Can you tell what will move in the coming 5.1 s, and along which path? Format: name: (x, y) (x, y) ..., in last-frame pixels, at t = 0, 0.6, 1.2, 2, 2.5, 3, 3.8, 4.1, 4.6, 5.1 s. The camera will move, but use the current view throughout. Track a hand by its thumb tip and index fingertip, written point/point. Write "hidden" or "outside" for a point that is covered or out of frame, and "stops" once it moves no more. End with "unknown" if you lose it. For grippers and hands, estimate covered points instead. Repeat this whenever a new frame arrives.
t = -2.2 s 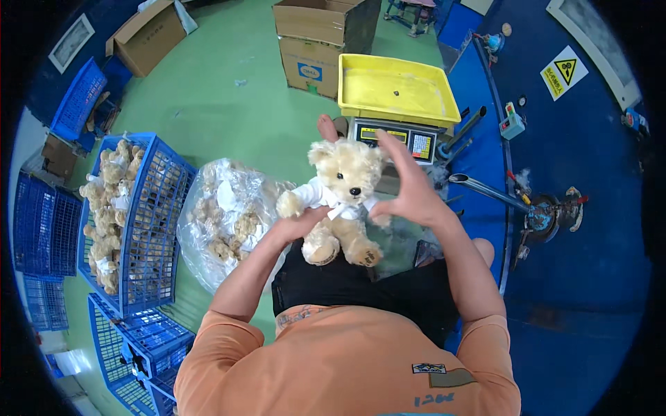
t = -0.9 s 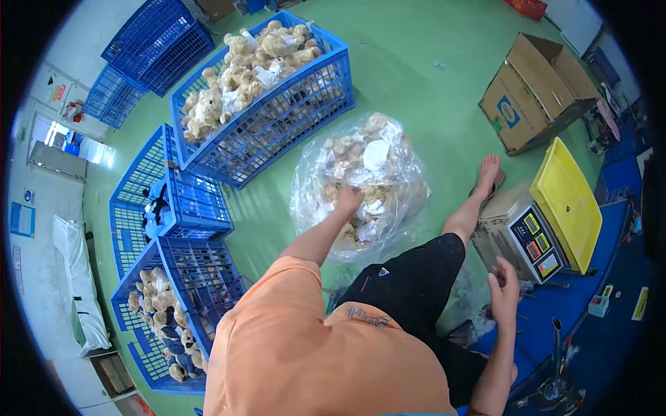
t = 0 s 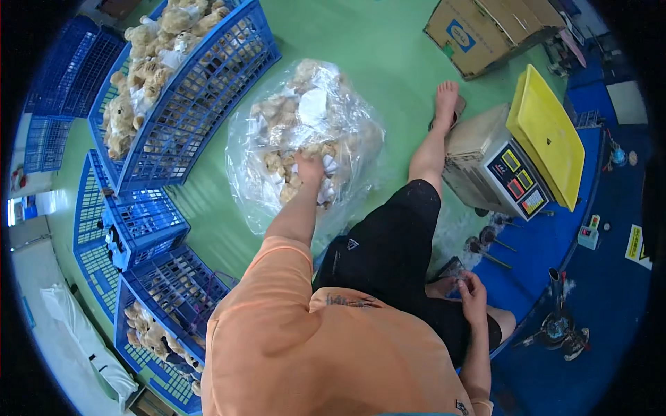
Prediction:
cream teddy bear in white shirt: (321, 172) (318, 172) (469, 212) (516, 244) (509, 260) (498, 243) (542, 280) (544, 276) (535, 267) (543, 285)
left hand: (315, 157)/(301, 153) (311, 154)/(307, 154) (442, 158)/(447, 154) (508, 255)/(511, 245) (518, 242)/(521, 238) (516, 250)/(518, 246) (543, 259)/(548, 252) (536, 266)/(543, 258) (542, 245)/(540, 244) (544, 248)/(543, 251)
right hand: (460, 283)/(461, 273) (456, 276)/(456, 267) (497, 238)/(510, 220) (504, 257)/(516, 251) (512, 266)/(523, 260) (476, 256)/(479, 251) (549, 304)/(546, 302) (549, 275)/(554, 277) (533, 263)/(544, 265) (557, 276)/(557, 281)

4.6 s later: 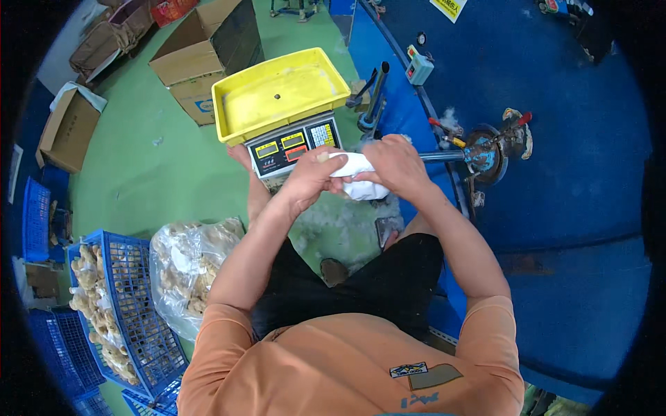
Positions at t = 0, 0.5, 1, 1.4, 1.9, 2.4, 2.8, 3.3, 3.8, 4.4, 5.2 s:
cream teddy bear in white shirt: (364, 172) (399, 166) (392, 167) (364, 168) (404, 155) (379, 154) (363, 158) (359, 161) (363, 160) (386, 174) (365, 169)
left hand: (338, 158)/(343, 156) (342, 156)/(354, 155) (340, 144)/(357, 148) (303, 145)/(323, 145) (361, 152)/(366, 148) (331, 146)/(342, 149) (346, 185)/(333, 144) (353, 188)/(326, 149) (345, 180)/(326, 140) (368, 172)/(365, 158) (349, 151)/(349, 139)
right hand: (358, 172)/(374, 157) (405, 140)/(416, 140) (381, 172)/(388, 156) (344, 170)/(357, 156) (417, 129)/(423, 136) (386, 127)/(397, 138) (360, 131)/(373, 141) (398, 163)/(399, 153) (396, 172)/(406, 166) (414, 158)/(425, 159) (377, 150)/(390, 141)

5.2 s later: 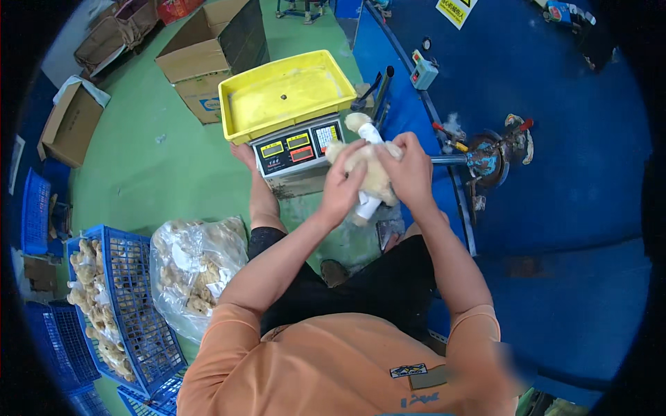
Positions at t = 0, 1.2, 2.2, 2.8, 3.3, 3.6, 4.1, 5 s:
cream teddy bear in white shirt: (369, 172) (357, 163) (373, 173) (345, 174) (334, 185) (346, 186) (355, 173) (262, 107)
left hand: (355, 153)/(355, 141) (341, 145)/(348, 143) (363, 166)/(359, 147) (329, 168)/(340, 146) (314, 179)/(323, 174) (341, 179)/(351, 180) (343, 173)/(340, 172) (241, 113)/(241, 113)
right hand: (381, 153)/(394, 144) (380, 159)/(380, 149) (408, 154)/(406, 148) (357, 171)/(358, 144) (355, 173)/(351, 147) (360, 175)/(356, 149) (385, 169)/(393, 144) (390, 139)/(395, 132)

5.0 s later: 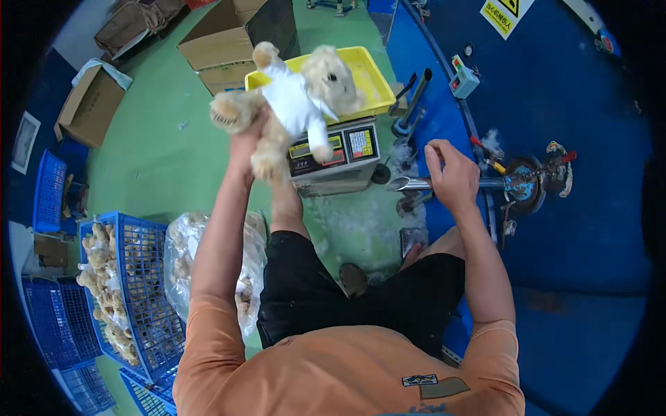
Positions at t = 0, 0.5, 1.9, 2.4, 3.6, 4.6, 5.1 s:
cream teddy bear in white shirt: (289, 106) (301, 88) (301, 122) (366, 214) (335, 265) (295, 311) (173, 253)
left hand: (266, 112)/(266, 111) (256, 128)/(245, 118) (321, 137)/(305, 97) (368, 207)/(332, 159) (324, 258)/(314, 206) (289, 309)/(265, 259) (141, 261)/(127, 252)
right hand: (427, 154)/(433, 147) (425, 150)/(433, 157) (426, 148)/(435, 156) (424, 147)/(434, 159) (347, 212)/(338, 193) (282, 237)/(279, 252) (315, 215)/(318, 218)

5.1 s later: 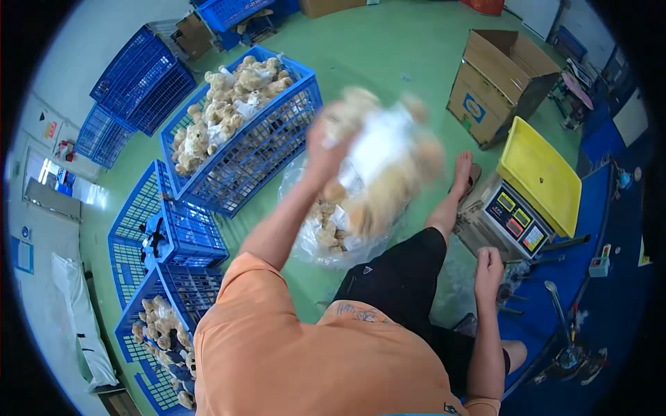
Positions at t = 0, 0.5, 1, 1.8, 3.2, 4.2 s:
cream teddy bear in white shirt: hidden hidden (332, 239) (476, 238) (507, 273) (547, 301)
left hand: (354, 129)/(347, 109) (330, 184)/(331, 186) (343, 244)/(340, 245) (472, 199)/(471, 191) (514, 262)/(511, 264) (545, 280)/(545, 278)
right hand: (484, 251)/(480, 255) (465, 275)/(462, 279) (462, 315)/(460, 318) (478, 249)/(497, 228) (506, 282)/(512, 282) (551, 304)/(558, 307)

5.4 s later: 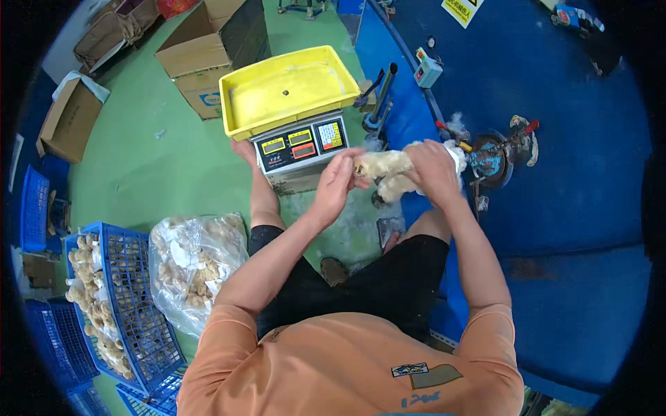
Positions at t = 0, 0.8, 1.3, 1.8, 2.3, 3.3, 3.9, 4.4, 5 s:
cream teddy bear in white shirt: (406, 170) (367, 161) (396, 158) (368, 176) (364, 156) (365, 165) (355, 164) (389, 182) (364, 170)
left hand: (350, 157)/(363, 152) (307, 138)/(324, 135) (347, 142)/(358, 146) (356, 185)/(358, 195) (345, 157)/(341, 151) (357, 185)/(333, 141) (331, 168)/(319, 141) (375, 169)/(372, 159) (348, 149)/(344, 140)
right hand: (395, 167)/(403, 153) (369, 142)/(377, 144) (401, 133)/(412, 142) (359, 161)/(370, 159) (368, 139)/(375, 145) (380, 134)/(378, 134) (390, 177)/(397, 166) (428, 158)/(437, 153) (374, 161)/(388, 153)

